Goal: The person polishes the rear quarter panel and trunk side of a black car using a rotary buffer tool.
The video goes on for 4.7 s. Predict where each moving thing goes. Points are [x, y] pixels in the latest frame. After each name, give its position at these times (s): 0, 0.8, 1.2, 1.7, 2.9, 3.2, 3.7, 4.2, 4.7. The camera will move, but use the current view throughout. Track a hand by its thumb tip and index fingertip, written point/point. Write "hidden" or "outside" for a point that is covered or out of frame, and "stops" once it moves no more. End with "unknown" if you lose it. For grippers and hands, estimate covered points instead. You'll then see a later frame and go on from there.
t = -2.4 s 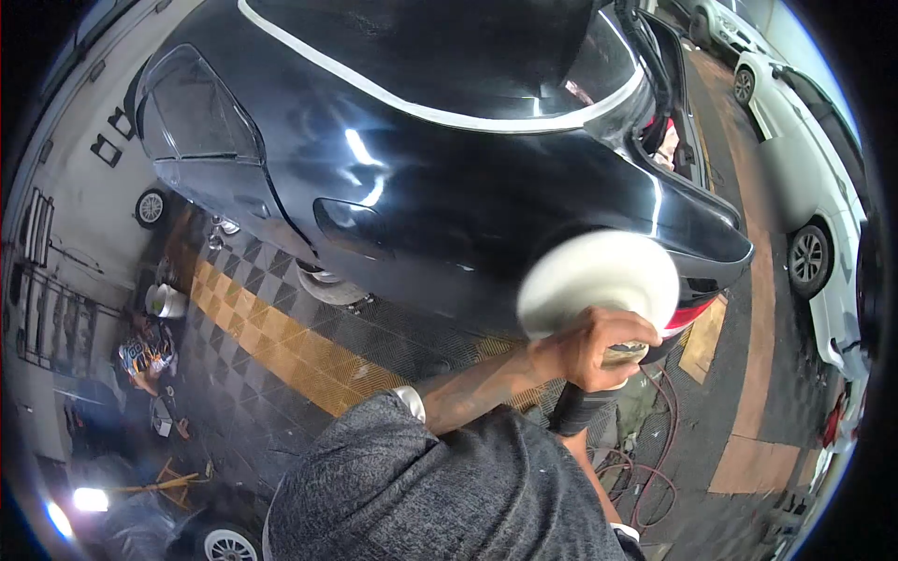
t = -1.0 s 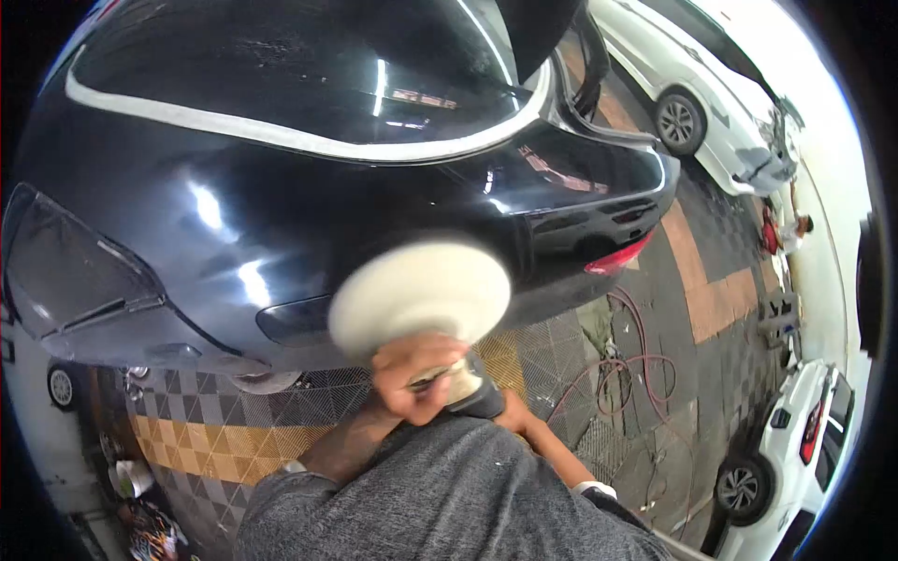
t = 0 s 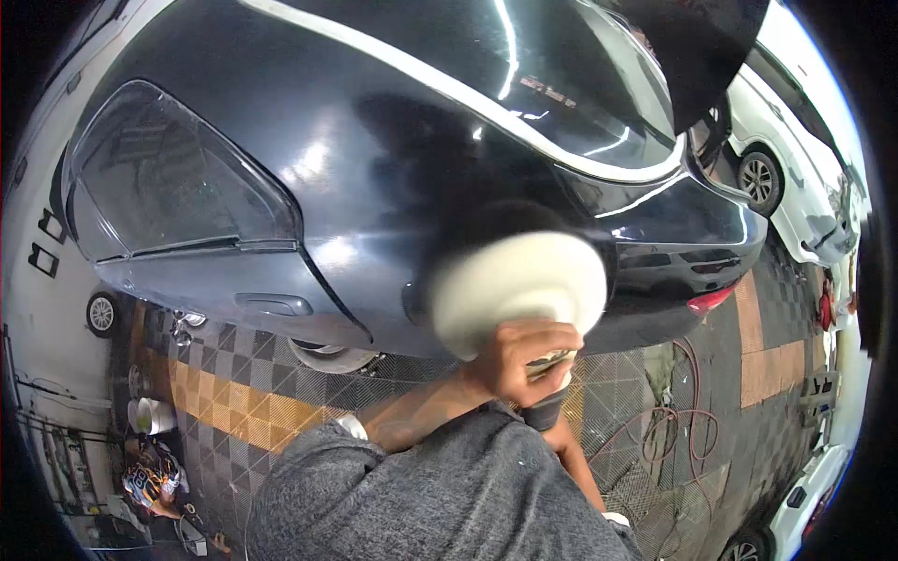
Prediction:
rotary buffer with white pad: [533, 341] [489, 349] [599, 328] [466, 334] [545, 340] [462, 341] [513, 341] [607, 321] [499, 325]
left hand: [565, 363]/[577, 345] [477, 344]/[489, 318] [640, 339]/[654, 306] [438, 329]/[450, 300] [569, 327]/[585, 306] [437, 333]/[454, 304] [505, 324]/[525, 297] [654, 303]/[666, 291] [489, 312]/[510, 284]
right hand: [525, 434]/[529, 415] [545, 450]/[552, 426] [566, 449]/[592, 429] [540, 424]/[549, 401] [567, 444]/[579, 429] [539, 442]/[549, 420] [560, 447]/[567, 426] [586, 437]/[598, 424] [559, 424]/[563, 407]

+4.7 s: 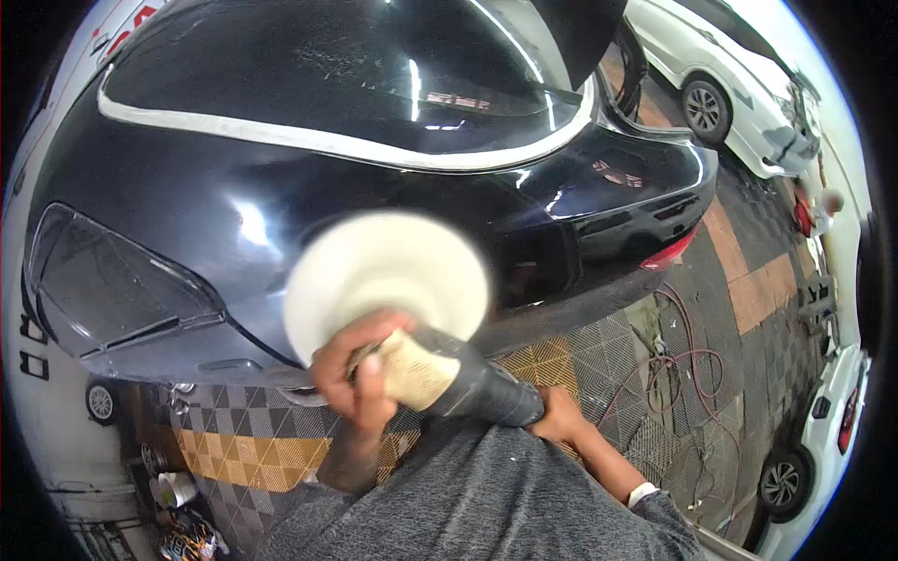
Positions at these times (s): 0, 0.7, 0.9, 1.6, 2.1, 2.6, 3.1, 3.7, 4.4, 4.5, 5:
rotary buffer with white pad: [418, 351] [540, 314] [555, 317] [358, 384] [482, 362] [343, 395] [438, 374] [348, 397] [394, 379] [360, 386] [460, 355]
left hand: [372, 359]/[390, 324] [574, 316]/[581, 292] [601, 315]/[606, 298] [312, 397]/[324, 367] [475, 356]/[493, 329] [276, 397]/[283, 364] [392, 372]/[414, 341] [279, 402]/[286, 365] [335, 387]/[348, 353] [289, 392]/[297, 357] [426, 352]/[446, 321]
right hand: [522, 425]/[526, 405] [556, 429]/[562, 405] [547, 433]/[553, 410] [466, 451]/[467, 426] [533, 461]/[544, 441] [493, 452]/[495, 414] [540, 460]/[547, 429] [502, 451]/[502, 420] [531, 450]/[533, 415] [515, 450]/[514, 409] [538, 455]/[547, 426]

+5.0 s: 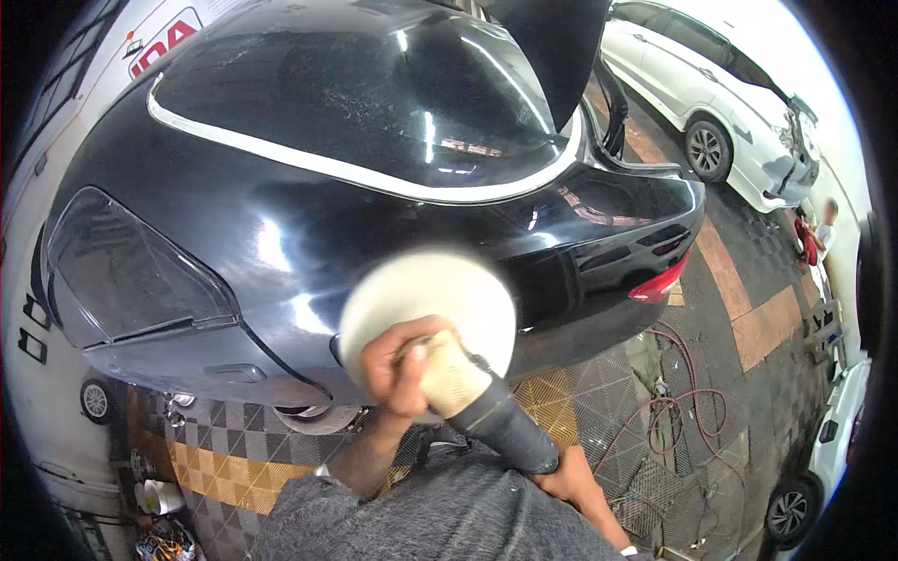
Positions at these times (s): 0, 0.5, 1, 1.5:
rotary buffer with white pad: [450, 367] [390, 378] [440, 368] [498, 345]
left hand: [416, 351]/[436, 326] [337, 368]/[353, 338] [403, 360]/[424, 330] [507, 325]/[522, 307]
right hand: [526, 475]/[536, 448] [508, 463]/[515, 434] [528, 466]/[536, 442] [529, 460]/[539, 448]

